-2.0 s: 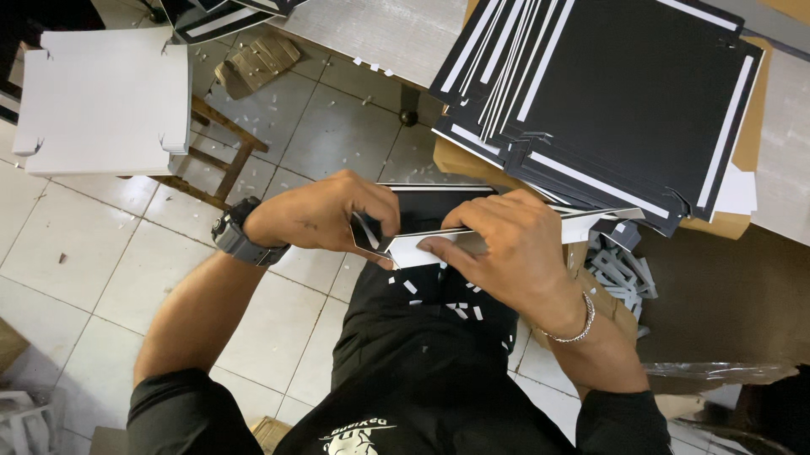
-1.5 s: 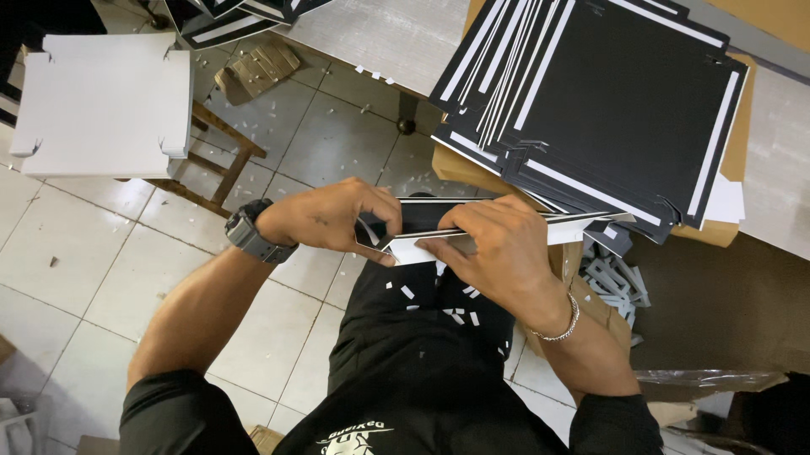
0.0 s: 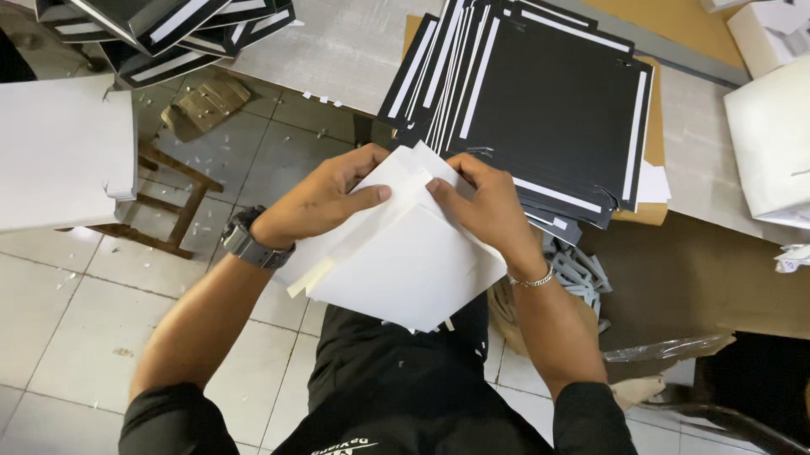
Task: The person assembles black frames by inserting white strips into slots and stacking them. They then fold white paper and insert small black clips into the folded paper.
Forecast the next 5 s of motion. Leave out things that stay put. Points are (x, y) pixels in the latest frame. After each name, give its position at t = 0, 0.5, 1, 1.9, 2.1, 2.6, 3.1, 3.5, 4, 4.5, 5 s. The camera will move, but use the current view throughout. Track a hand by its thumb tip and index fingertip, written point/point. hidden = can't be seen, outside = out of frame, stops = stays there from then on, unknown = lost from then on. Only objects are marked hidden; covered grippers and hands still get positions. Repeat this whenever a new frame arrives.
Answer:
black and white cardboard box blank: (399, 250) (379, 246) (365, 262) (364, 282) (363, 279) (363, 280) (357, 277) (387, 246) (386, 243) (390, 250) (405, 240)
left hand: (396, 189)/(406, 172) (416, 181)/(425, 168) (416, 192)/(418, 192) (418, 211)/(422, 216) (413, 210)/(417, 217) (414, 213)/(420, 222) (410, 211)/(417, 214) (375, 233)/(390, 228) (382, 206)/(398, 190) (408, 206)/(423, 183) (405, 211)/(425, 192)
right hand: (432, 182)/(437, 177) (452, 169)/(452, 168) (446, 200)/(445, 192) (444, 213)/(448, 208) (448, 217)/(454, 217) (441, 228)/(446, 224) (479, 182)/(481, 181) (440, 218)/(435, 175) (440, 194)/(429, 181) (452, 196)/(445, 182) (429, 213)/(441, 207)

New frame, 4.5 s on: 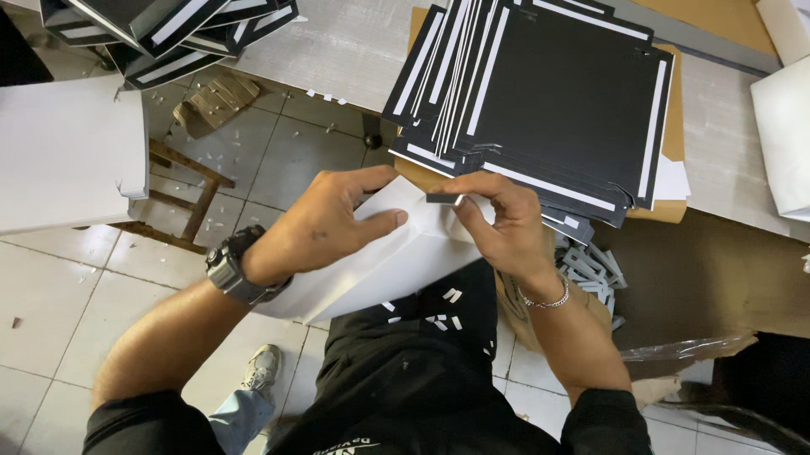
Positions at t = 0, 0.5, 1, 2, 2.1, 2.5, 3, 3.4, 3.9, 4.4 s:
black and white cardboard box blank: (390, 255) (405, 245) (406, 244) (413, 230) (413, 230) (416, 230) (405, 248) (393, 226) (409, 215) (408, 256)
left hand: (408, 211)/(423, 187) (405, 215)/(425, 196) (405, 199)/(428, 189) (426, 228)/(434, 206) (426, 228)/(435, 207) (427, 224)/(439, 206) (399, 194)/(404, 202) (302, 131)/(308, 132) (301, 181)/(291, 161) (428, 201)/(434, 174)
right hand: (454, 199)/(447, 185) (429, 217)/(442, 211) (431, 208)/(444, 205) (442, 223)/(443, 208) (444, 224)/(442, 209) (439, 224)/(442, 207) (412, 213)/(425, 203) (440, 235)/(467, 183) (513, 189)/(506, 195) (465, 185)/(470, 187)

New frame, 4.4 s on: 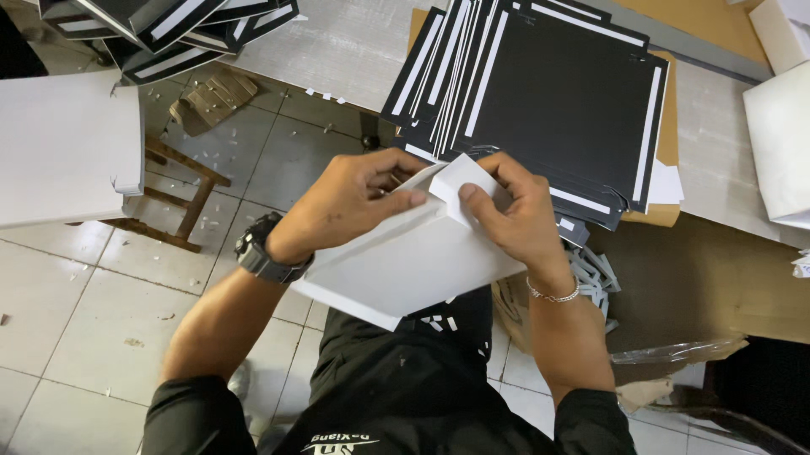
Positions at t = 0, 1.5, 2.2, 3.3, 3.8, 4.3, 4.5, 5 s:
black and white cardboard box blank: (408, 253) (403, 249) (424, 255) (428, 243) stops
left hand: (428, 198)/(434, 172) (405, 178)/(413, 160) (412, 183)/(433, 174) (441, 222)/(433, 202) (438, 224)/(430, 207) (431, 222)/(435, 206) (427, 213)/(430, 200) (428, 216)/(434, 203)
right hand: (465, 184)/(470, 186) (498, 183)/(499, 187) (440, 172)/(448, 171) (448, 195)/(434, 176) (458, 202)/(439, 172) (456, 208)/(457, 198) (446, 212)/(440, 200) (443, 216)/(437, 205)

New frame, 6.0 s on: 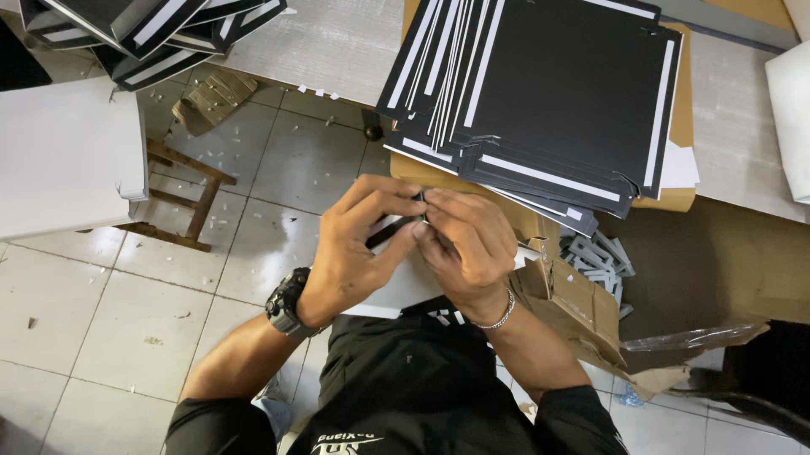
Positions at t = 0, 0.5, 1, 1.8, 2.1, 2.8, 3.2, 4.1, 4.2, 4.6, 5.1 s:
black and white cardboard box blank: (408, 268) (396, 269) (399, 228) (414, 241) (416, 274) (406, 269) (395, 236) (403, 239) (408, 232) (413, 225) (409, 223)
left hand: (421, 223)/(422, 208) (397, 208)/(402, 190) (282, 167)/(286, 161) (412, 175)/(433, 166) (418, 181)/(435, 152) (413, 183)/(433, 159) (381, 196)/(401, 173) (403, 201)/(422, 181) (405, 204)/(424, 180) (430, 225)/(428, 184) (414, 230)/(410, 199)
right hand: (411, 212)/(424, 212) (398, 203)/(411, 181) (492, 153)/(507, 119) (452, 156)/(477, 121) (436, 161)/(437, 159) (435, 163)/(438, 168) (469, 224)/(482, 240) (423, 216)/(427, 189) (430, 203)/(430, 187) (434, 194)/(440, 190) (432, 217)/(429, 206)

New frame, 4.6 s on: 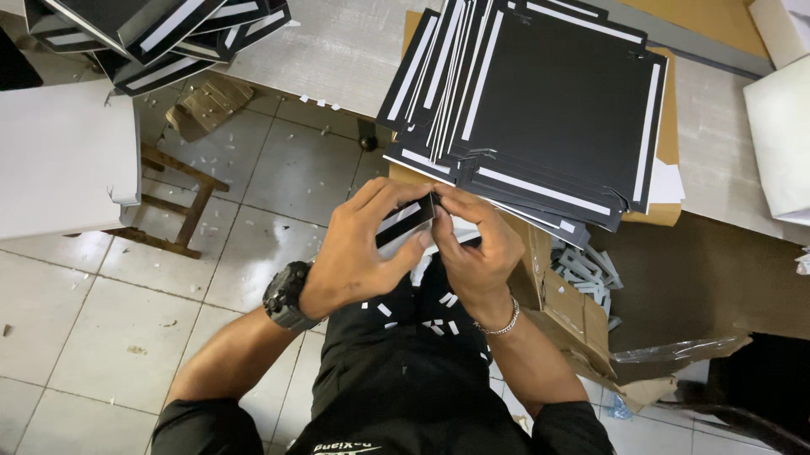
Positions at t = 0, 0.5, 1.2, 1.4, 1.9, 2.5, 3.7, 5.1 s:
black and white cardboard box blank: (415, 234) (411, 231) (412, 236) (412, 235) (400, 251) (401, 231) (416, 275) (417, 287)
left hand: (432, 233)/(431, 194) (416, 238)/(414, 208) (426, 243)/(429, 227) (424, 239)/(432, 224) (393, 205)/(392, 212) (277, 184)/(278, 152) (437, 193)/(452, 162) (465, 210)/(473, 169)
right hand: (435, 204)/(441, 200) (434, 226)/(432, 215) (438, 234)/(436, 223) (434, 230)/(435, 219) (405, 220)/(413, 218) (497, 204)/(505, 176) (462, 170)/(467, 173) (479, 181)/(479, 186)

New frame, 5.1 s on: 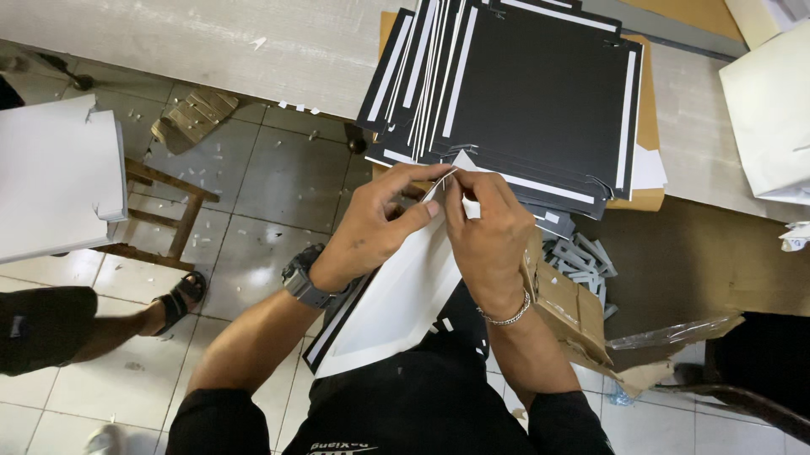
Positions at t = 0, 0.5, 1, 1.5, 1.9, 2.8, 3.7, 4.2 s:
black and white cardboard box blank: (399, 284) (394, 270) (396, 249) (419, 257) (420, 254) (424, 252) (421, 250) (416, 271)
left hand: (440, 205)/(447, 165) (415, 191)/(430, 158) (397, 189)/(423, 159) (409, 202)/(413, 184) (432, 224)/(409, 200) (425, 221)/(428, 204) (421, 225)/(422, 208) (424, 224)/(428, 212)
right hand: (455, 176)/(455, 181) (468, 186)/(470, 189) (468, 191)/(487, 164) (435, 185)/(430, 181) (436, 194)/(434, 190) (456, 211)/(435, 198) (437, 220)/(427, 200) (435, 214)/(427, 202)

